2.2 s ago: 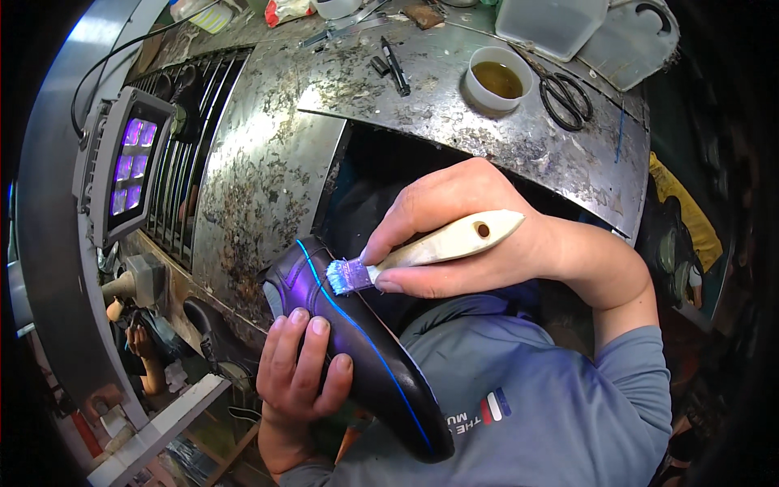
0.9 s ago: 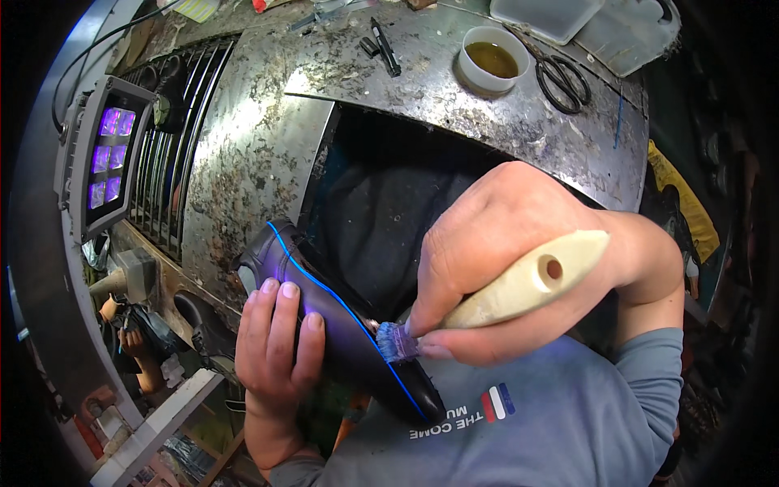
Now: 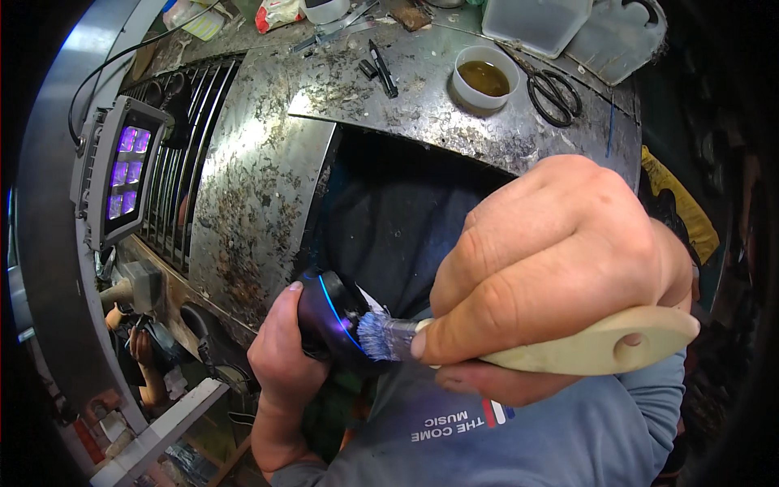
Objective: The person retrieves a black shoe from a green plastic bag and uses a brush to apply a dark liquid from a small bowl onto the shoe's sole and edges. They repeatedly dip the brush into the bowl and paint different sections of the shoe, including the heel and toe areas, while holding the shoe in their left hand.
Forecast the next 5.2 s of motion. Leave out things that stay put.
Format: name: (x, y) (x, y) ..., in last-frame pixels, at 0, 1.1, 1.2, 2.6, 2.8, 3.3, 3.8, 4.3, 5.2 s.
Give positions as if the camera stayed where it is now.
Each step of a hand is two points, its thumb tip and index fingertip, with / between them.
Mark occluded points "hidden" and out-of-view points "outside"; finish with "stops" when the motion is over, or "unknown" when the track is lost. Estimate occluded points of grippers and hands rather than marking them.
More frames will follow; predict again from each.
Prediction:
wooden-handled paintbrush: (536, 346) (452, 298) (453, 299) (549, 83) (531, 70) (521, 73) (526, 89) (461, 268) (503, 326)
black shoe with blue line: (335, 319) (341, 313) (342, 313) (356, 320) (358, 315) (359, 308) (363, 312) (365, 315) (342, 308)
left hand: (335, 319)/(297, 286) (368, 364)/(337, 292) (367, 362)/(337, 293) (322, 326)/(334, 290) (324, 323)/(334, 287) (328, 318)/(335, 285) (335, 324)/(342, 283) (351, 324)/(352, 277) (308, 303)/(327, 272)
right hand: (448, 349)/(437, 340) (392, 306)/(373, 292) (392, 304)/(374, 290) (511, 93)/(506, 71) (511, 74)/(514, 65) (504, 76)/(505, 64) (499, 98)/(496, 79) (409, 281)/(399, 263) (456, 324)/(455, 308)

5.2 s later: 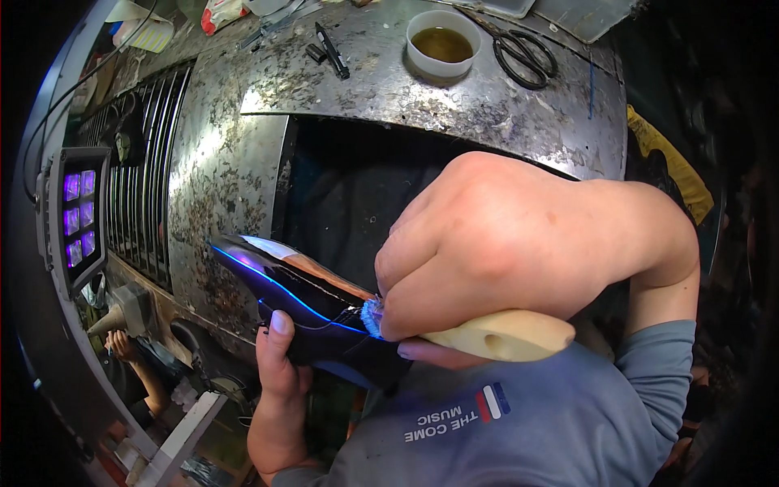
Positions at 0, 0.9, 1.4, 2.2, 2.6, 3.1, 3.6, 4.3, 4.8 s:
wooden-handled paintbrush: (475, 335) (545, 367) (464, 40) (491, 31) (470, 247) (453, 300) (439, 279) (434, 265) (434, 179)
black shoe with blue line: (314, 312) (314, 301) (321, 297) (323, 292) (314, 305) (302, 313) (300, 335) (307, 331) (281, 305)
left hand: (275, 313)/(296, 275) (278, 295)/(318, 262) (315, 291)/(373, 267) (334, 287)/(383, 259) (336, 289)/(370, 260) (352, 287)/(395, 264) (358, 305)/(401, 300) (356, 302)/(384, 312) (244, 306)/(283, 270)
right hand: (419, 335)/(416, 318) (430, 333)/(429, 332) (450, 47)/(449, 37) (460, 33)/(461, 17) (392, 273)/(382, 248) (389, 314)/(378, 293) (385, 326)/(363, 310) (398, 309)/(376, 302) (414, 213)/(391, 187)

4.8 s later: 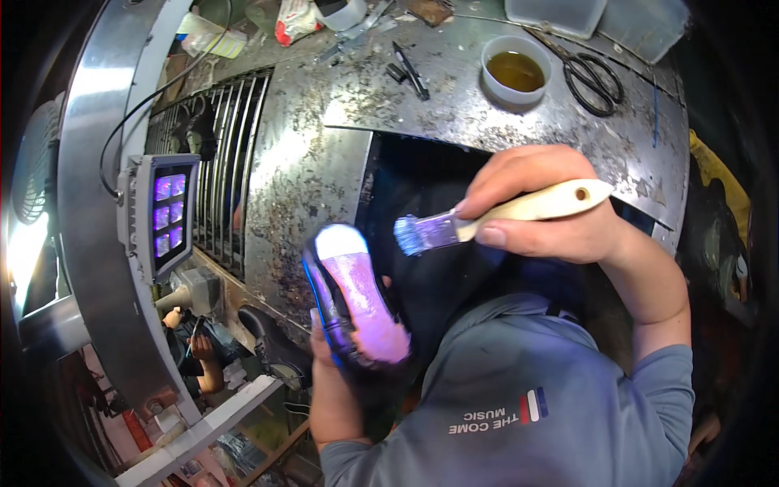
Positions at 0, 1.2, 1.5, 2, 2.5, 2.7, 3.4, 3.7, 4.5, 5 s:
wooden-handled paintbrush: (505, 214) (497, 172) (501, 205) (574, 181) (531, 65) (543, 50) (547, 65) (566, 79) (443, 255) (463, 275)
black shoe with blue line: (357, 307) (219, 133) stops
black shoe with blue line: (275, 347) (275, 347) (275, 347) (274, 343) (366, 326) (377, 330) (382, 391) (393, 372) (382, 351) (372, 346)
left hand: (321, 303)/(361, 275) (217, 167)/(196, 171) (251, 309)/(219, 309) (270, 335)/(270, 333) (335, 342)/(359, 278) (355, 361)/(377, 282) (380, 303)/(330, 302) (362, 342)/(353, 335) (368, 362)/(373, 347) (360, 353)/(364, 341)
right hand: (486, 243)/(468, 219) (489, 194)/(477, 170) (500, 227)/(486, 204) (565, 200)/(557, 167) (521, 73)/(521, 62) (527, 57)/(524, 41) (535, 66)/(535, 51) (543, 86)/(536, 62) (403, 285)/(401, 263) (423, 315)/(416, 302)

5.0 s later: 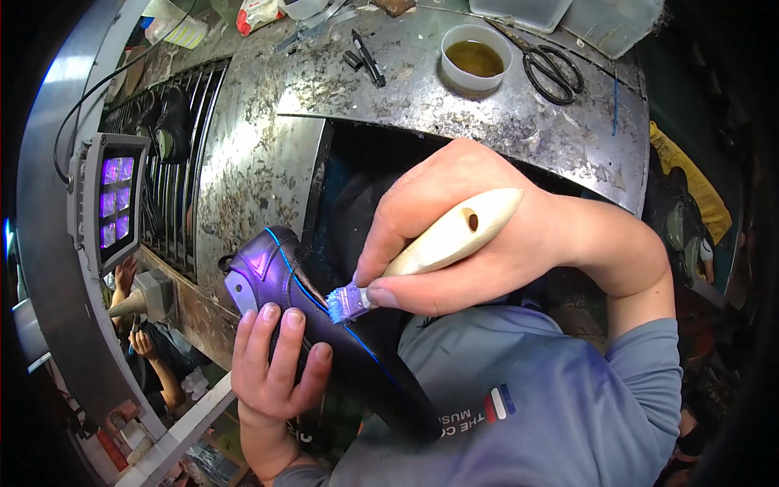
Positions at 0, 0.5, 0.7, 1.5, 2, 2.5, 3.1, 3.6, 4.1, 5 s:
wooden-handled paintbrush: (426, 252) (483, 293) (490, 307) (522, 328) (489, 321) (438, 295) (433, 294) (525, 78) (496, 53) (468, 156)
black shoe with blue line: (331, 331) (327, 326) (325, 325) (312, 305) (313, 305) (335, 313) (341, 319) (347, 318) stops
left hand: (318, 349)/(321, 336) (285, 323)/(286, 308) (281, 321)/(275, 297) (324, 330)/(276, 281) (370, 361)/(326, 311) (358, 371)/(343, 314) (327, 350)/(348, 296) (311, 332)/(328, 294) (306, 324)/(325, 289) (316, 327)/(333, 286)
right hand: (385, 298)/(376, 284) (434, 327)/(421, 322) (436, 334)/(429, 330) (422, 335)/(418, 333) (391, 315)/(373, 302) (376, 297)/(357, 283) (392, 306)/(385, 295) (478, 97)/(468, 67) (486, 54)/(485, 43) (440, 179)/(430, 159)

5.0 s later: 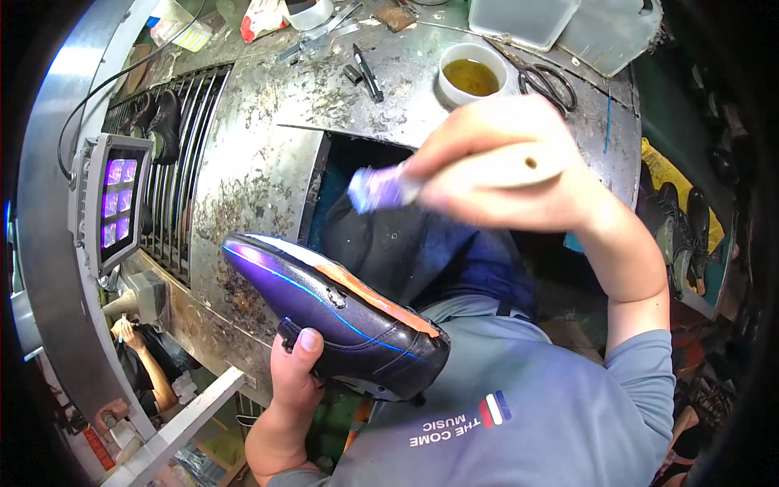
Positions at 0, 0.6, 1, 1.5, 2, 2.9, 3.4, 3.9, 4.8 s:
wooden-handled paintbrush: (463, 174) (423, 307) (446, 322) (480, 340) (509, 364) (492, 72) (519, 68) (493, 260) (466, 310)
black shoe with blue line: (341, 321) (333, 318) (325, 313) (328, 315) (341, 314) (334, 307) (333, 304) (334, 314) (326, 344)
left hand: (310, 333)/(327, 294) (314, 329)/(330, 289) (303, 320)/(322, 287) (279, 310)/(314, 277) (293, 299)/(339, 266) (330, 306)/(386, 279) (325, 302)/(381, 273) (326, 302)/(372, 278) (344, 313)/(374, 312)
right hand: (435, 195)/(427, 176) (390, 317)/(378, 304) (418, 327)/(406, 312) (443, 334)/(444, 318) (467, 344)/(459, 329) (480, 75)/(481, 63) (495, 70)/(496, 53) (434, 279)/(426, 254) (447, 339)/(436, 325)

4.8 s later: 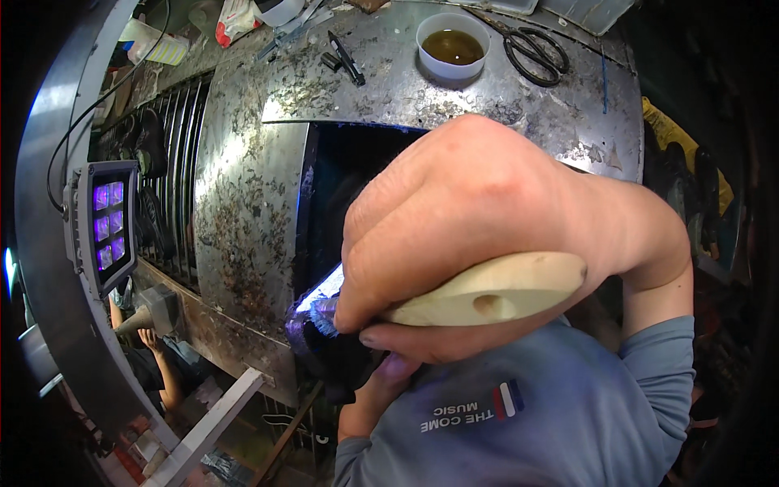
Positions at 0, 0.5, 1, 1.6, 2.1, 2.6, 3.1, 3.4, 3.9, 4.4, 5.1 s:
wooden-handled paintbrush: (450, 301) (440, 285) (445, 273) (438, 173) (451, 160) (426, 122) (584, 165) (685, 237) (672, 200) hidden (522, 173)
black shoe with blue line: (331, 338) (328, 346) (325, 340) (309, 317) (171, 207) (175, 147) hidden hidden hidden hidden hidden
black shoe with blue line: hidden hidden hidden hidden hidden hidden (656, 171) (656, 171) (656, 171) (715, 190) (349, 299)
left hand: (347, 306)/(376, 302) (376, 311)/(391, 328) (380, 304)/(378, 327) (261, 320)/(294, 286) (169, 206)/(156, 211) (171, 141)/(150, 152) (173, 170)/(175, 175) (245, 227)/(242, 224) (371, 240)/(357, 208) (427, 260)/(422, 235) (415, 308)/(377, 247)
right hand: (430, 334)/(418, 319) (403, 327)/(381, 313) (405, 311)/(387, 307) (415, 208)/(396, 185) (439, 188)/(422, 161) (413, 145)/(402, 120) (553, 172)/(556, 134) (657, 240)/(680, 227) (651, 231)/(670, 201) unknown

